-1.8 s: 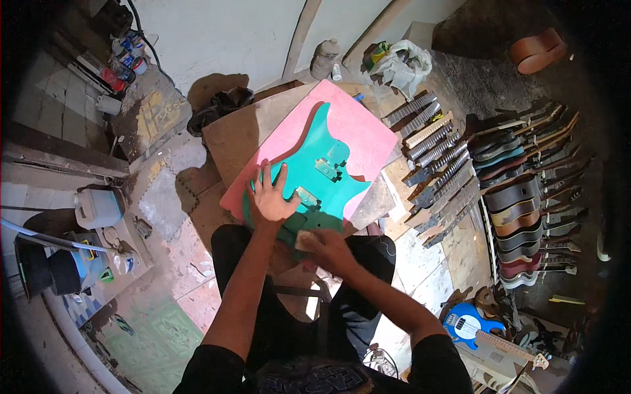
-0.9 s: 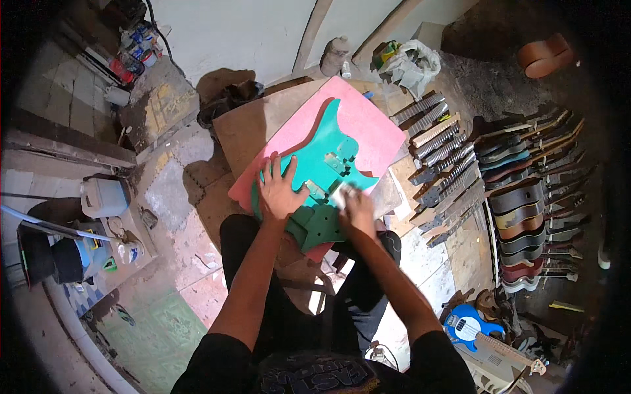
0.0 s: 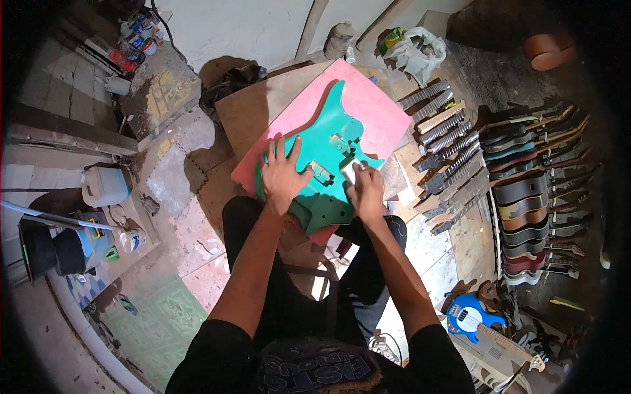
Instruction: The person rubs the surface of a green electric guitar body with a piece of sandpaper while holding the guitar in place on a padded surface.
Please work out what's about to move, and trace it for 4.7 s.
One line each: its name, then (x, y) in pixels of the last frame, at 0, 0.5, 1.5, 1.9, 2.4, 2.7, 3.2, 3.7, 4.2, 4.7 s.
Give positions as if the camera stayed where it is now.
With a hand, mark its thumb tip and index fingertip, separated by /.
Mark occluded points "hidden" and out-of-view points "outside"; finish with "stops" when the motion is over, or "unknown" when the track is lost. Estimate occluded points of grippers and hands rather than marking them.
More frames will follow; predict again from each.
sandpaper block: (351, 171) (349, 172) (341, 179) (306, 218) (313, 216) (355, 166) (348, 182) (346, 182) (343, 177) (343, 175)
left hand: (305, 167)/(298, 139) (305, 167)/(297, 138) (307, 167)/(300, 138) (305, 168)/(297, 139) (305, 167)/(298, 139) (306, 166)/(297, 137) (309, 186)/(296, 147) (308, 204)/(297, 154) (305, 207)/(297, 155) unknown
right hand: (345, 198)/(348, 175) (344, 193)/(347, 172) (342, 196)/(342, 174) (314, 223)/(311, 210) (318, 225)/(317, 207) (349, 187)/(355, 166) (341, 203)/(345, 182) (341, 204)/(345, 183) (338, 201)/(340, 177) (339, 198)/(340, 174)

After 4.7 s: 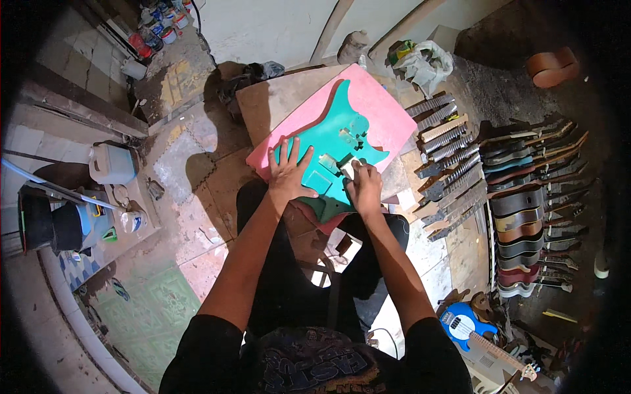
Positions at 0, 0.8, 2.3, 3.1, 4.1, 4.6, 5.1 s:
sandpaper block: (351, 169) (322, 213) (378, 190) (330, 214) (349, 201) (353, 195) (355, 191)
right hand: (346, 191)/(349, 168) (327, 224)/(326, 204) (376, 203)/(387, 185) (333, 224)/(335, 207) (343, 215)/(346, 197) (352, 207)/(355, 188) (356, 200)/(359, 184)

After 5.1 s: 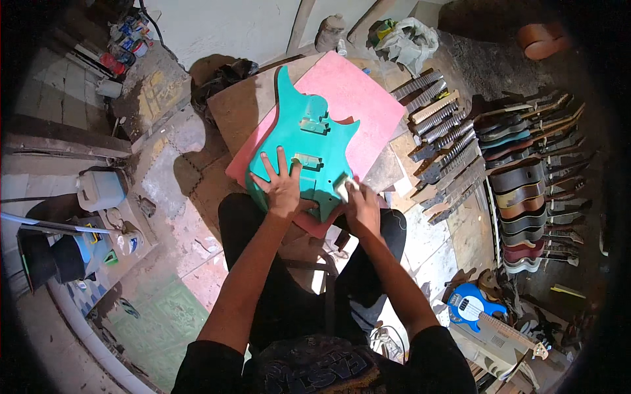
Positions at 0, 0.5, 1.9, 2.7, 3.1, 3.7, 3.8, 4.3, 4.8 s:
sandpaper block: (346, 189) (342, 189) (324, 182) (327, 162) (321, 208) (331, 192) (341, 167) (348, 166) (355, 171)
left hand: (313, 203)/(298, 164) (311, 205)/(296, 164) (297, 173)/(294, 165) (297, 176)/(298, 165) (293, 176)/(293, 164) (307, 194)/(297, 163) (308, 198)/(302, 165) (309, 197)/(301, 164) (312, 201)/(301, 163)
right hand: (348, 198)/(349, 181) (344, 200)/(344, 180) (328, 195)/(324, 175) (328, 182)/(326, 160) (324, 216)/(322, 199) (331, 209)/(330, 189) (338, 187)/(341, 166) (346, 185)/(351, 165) (352, 191)/(356, 170)

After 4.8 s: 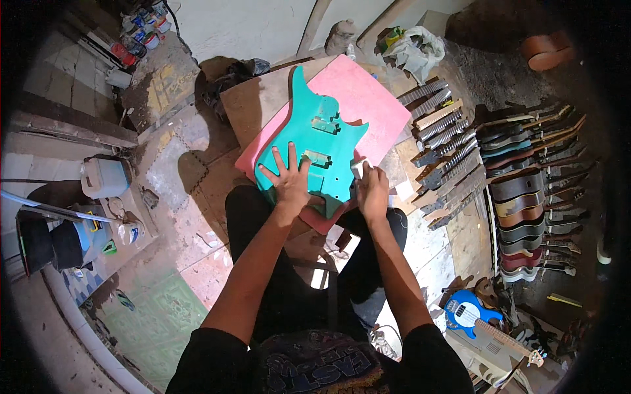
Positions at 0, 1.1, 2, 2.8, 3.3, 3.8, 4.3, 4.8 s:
sandpaper block: (360, 169) (361, 126) (349, 140) (348, 145) (355, 134) (359, 124) (350, 120) (340, 115)
left hand: (316, 197)/(307, 160) (320, 204)/(307, 162) (317, 206)/(304, 164) (315, 205)/(302, 164) (315, 206)/(302, 161) (305, 201)/(292, 142) (312, 180)/(291, 142) (309, 171)/(288, 145)
right hand: (356, 190)/(361, 169) (358, 144)/(364, 127) (351, 157)/(353, 136) (348, 160)/(351, 139) (355, 153)/(358, 132) (357, 143)/(361, 124) (349, 142)/(350, 122) (342, 135)/(343, 115)

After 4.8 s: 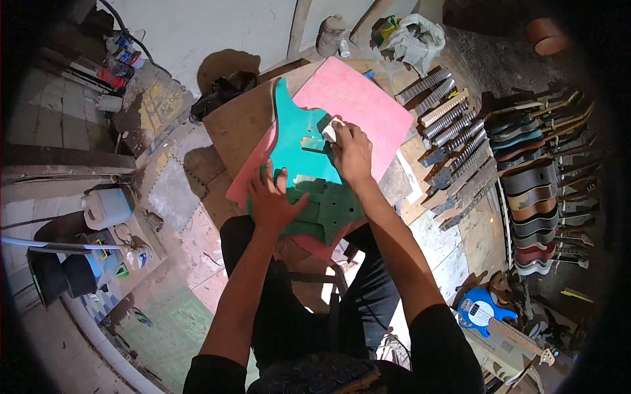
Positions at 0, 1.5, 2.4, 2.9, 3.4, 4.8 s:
sandpaper block: (332, 130) (338, 245) (400, 243) (402, 242) (410, 236) (324, 206)
left hand: (305, 194)/(280, 168) (317, 155)/(301, 127) (359, 165)/(351, 134) (358, 158)/(335, 125) (364, 218)/(358, 186) (303, 194)/(277, 152)
right hand: (337, 152)/(336, 130) (343, 259)/(343, 239) (393, 253)/(409, 234) (396, 252)/(412, 232) (404, 245)/(418, 228) (324, 224)/(318, 208)

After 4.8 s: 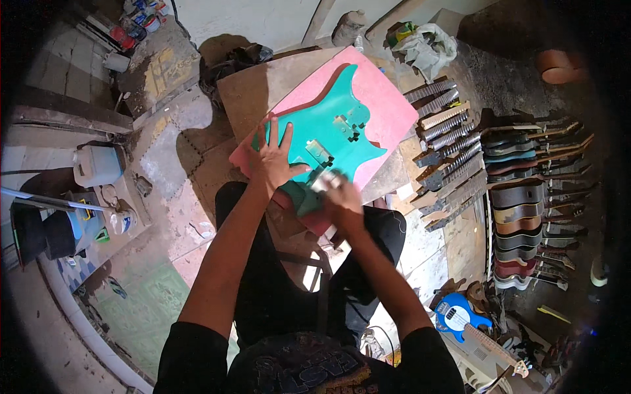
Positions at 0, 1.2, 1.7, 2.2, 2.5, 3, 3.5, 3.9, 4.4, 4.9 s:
sandpaper block: (325, 183) (355, 152) (358, 151) (356, 151) (339, 170) (343, 163) (344, 157) (320, 186) stops
right hand: (323, 201)/(320, 184) (346, 173)/(352, 150) (349, 174)/(354, 151) (349, 172)/(351, 154) (337, 189)/(337, 168) (342, 183)/(342, 163) (343, 176)/(344, 157) (321, 197)/(320, 181) stops

